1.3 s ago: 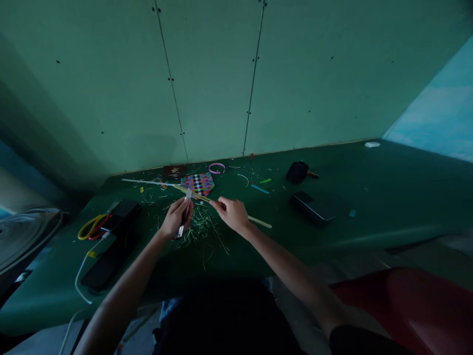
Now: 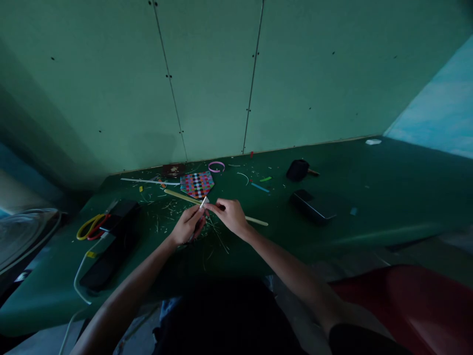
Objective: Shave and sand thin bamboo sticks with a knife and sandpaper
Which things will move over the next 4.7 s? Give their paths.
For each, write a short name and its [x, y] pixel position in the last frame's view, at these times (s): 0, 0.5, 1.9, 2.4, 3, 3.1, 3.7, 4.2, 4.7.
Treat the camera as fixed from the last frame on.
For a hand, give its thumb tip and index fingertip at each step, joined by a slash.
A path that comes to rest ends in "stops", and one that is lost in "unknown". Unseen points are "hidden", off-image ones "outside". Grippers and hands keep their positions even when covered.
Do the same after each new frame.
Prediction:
thin bamboo stick: [214, 207] [216, 204] [218, 204] [219, 206] [218, 204] [216, 204] [204, 208] [218, 201] [218, 201]
utility knife: [198, 218] [191, 215] [189, 216] [195, 219] [194, 217] [193, 217] [170, 206] [168, 206] [197, 222]
left hand: [204, 207]/[207, 216] [195, 201]/[200, 209] [192, 200]/[196, 208] [201, 204]/[203, 214] [199, 204]/[202, 213] [197, 202]/[201, 211] [180, 193]/[181, 197] [177, 191]/[176, 201] [214, 222]/[214, 220]
right hand: [205, 205]/[216, 214] [209, 202]/[217, 210] [210, 201]/[219, 209] [208, 204]/[218, 211] [212, 201]/[216, 208] [213, 203]/[209, 203] [209, 214]/[200, 207] [215, 204]/[207, 190] [218, 196]/[216, 181]

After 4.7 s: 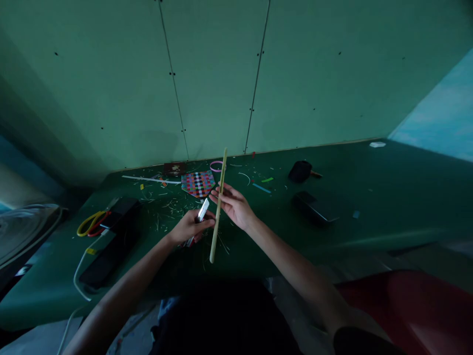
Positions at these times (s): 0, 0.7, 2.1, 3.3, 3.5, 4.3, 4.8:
thin bamboo stick: [220, 201] [216, 188] [212, 179] [208, 176] [206, 173] [212, 174] [209, 172]
utility knife: [198, 222] [189, 215] stops
left hand: [215, 222]/[215, 219] [205, 210]/[206, 210] [207, 211]/[205, 210] [203, 206]/[201, 208] [203, 206]/[202, 208] [201, 204]/[201, 208] [203, 207]/[205, 207]
right hand: [219, 195]/[218, 180] [210, 204]/[209, 198] [211, 138]/[207, 131] [203, 189]/[201, 186] [202, 189]/[199, 185] [208, 182]/[202, 179] [207, 184]/[200, 178]

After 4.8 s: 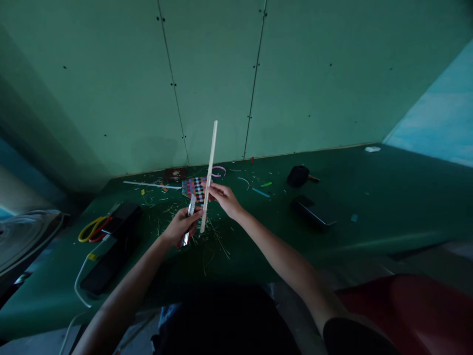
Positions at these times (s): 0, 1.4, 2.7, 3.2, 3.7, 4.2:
thin bamboo stick: [209, 177] [200, 211] [202, 200] [204, 201] [218, 201] [210, 208]
utility knife: [188, 219] [155, 206] [189, 220] [191, 221] [197, 222] [197, 224]
left hand: [203, 212]/[205, 212] [161, 190]/[159, 195] [197, 204]/[198, 213] [200, 204]/[200, 215] [203, 208]/[204, 219] [205, 209]/[205, 220]
right hand: [207, 188]/[200, 183] [198, 215]/[188, 210] [199, 201]/[199, 207] [204, 202]/[200, 204] [218, 205]/[214, 205] [213, 210]/[209, 211]

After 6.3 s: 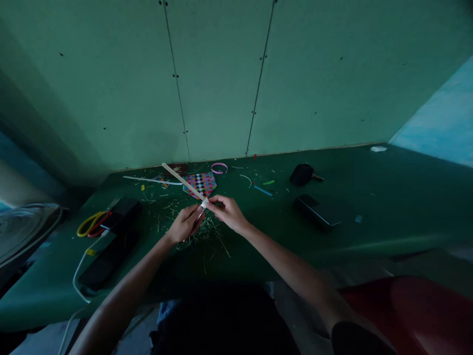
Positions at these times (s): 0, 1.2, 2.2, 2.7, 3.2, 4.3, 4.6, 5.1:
thin bamboo stick: [208, 202] [210, 205] [238, 212] [252, 218] [251, 212] [215, 224] [216, 216] [211, 209]
utility knife: [196, 221] [198, 220] [192, 215] [197, 218] [182, 210] [169, 206] [179, 208] [198, 223]
left hand: [202, 206]/[202, 218] [205, 207]/[205, 219] [198, 203]/[199, 215] [203, 207]/[203, 218] [192, 200]/[194, 202] [178, 192]/[176, 194] [181, 193]/[186, 201] [205, 209]/[205, 222]
right hand: [205, 204]/[205, 205] [209, 209]/[205, 206] [241, 218]/[232, 211] [253, 222]/[243, 216] [256, 215]/[246, 212] [213, 223]/[201, 210] [211, 215]/[203, 202] [208, 213]/[204, 206]

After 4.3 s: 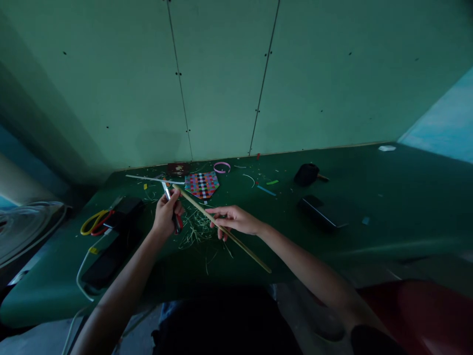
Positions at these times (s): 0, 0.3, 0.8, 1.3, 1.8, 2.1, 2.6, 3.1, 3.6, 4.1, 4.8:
thin bamboo stick: [217, 224] [218, 216] [214, 210] [213, 209] [221, 210] [226, 205] [220, 208] [230, 210] [247, 215] [224, 207] [213, 209]
utility knife: [171, 205] [181, 208] [200, 223] [198, 220] [170, 205] [183, 209] [199, 220] [191, 214] [181, 208] [201, 220] [201, 220]
left hand: [180, 191]/[178, 194] [183, 193]/[188, 200] [207, 209]/[207, 223] [206, 208]/[204, 224] [174, 190]/[178, 199] [189, 198]/[191, 209] [205, 207]/[205, 220] [197, 200]/[197, 214] [188, 195]/[189, 206] [208, 211]/[206, 224] [208, 209]/[206, 223]
right hand: [215, 223]/[203, 210] [213, 215]/[206, 202] [210, 213]/[206, 206] [214, 214]/[209, 208] [230, 215]/[219, 212] [231, 208]/[221, 204] [227, 213]/[216, 208] [237, 215]/[225, 211] [257, 219]/[245, 216] [227, 209]/[218, 204] [215, 211]/[209, 210]

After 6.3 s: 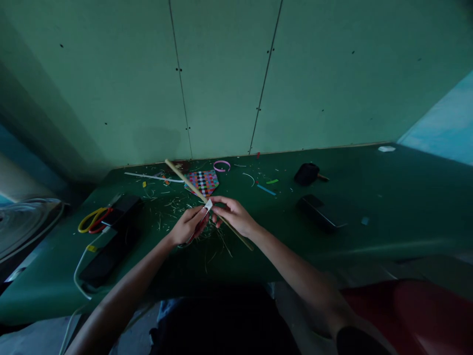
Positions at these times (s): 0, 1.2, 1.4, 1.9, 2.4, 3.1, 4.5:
thin bamboo stick: [208, 204] [227, 210] [220, 207] [215, 211] [212, 209] [208, 205] [208, 206]
utility knife: [200, 221] [179, 206] [203, 223] [205, 227] [204, 227] [201, 221] [190, 214]
left hand: [207, 208]/[208, 221] [182, 191]/[186, 202] [209, 209]/[208, 224] [214, 214]/[212, 228] [213, 213]/[212, 227] [208, 209]/[207, 223] [204, 203]/[203, 210]
right hand: [211, 209]/[204, 198] [229, 213]/[220, 209] [224, 211]/[215, 204] [218, 216]/[209, 212] [215, 213]/[211, 220] [212, 209]/[209, 210] [208, 208]/[207, 202]

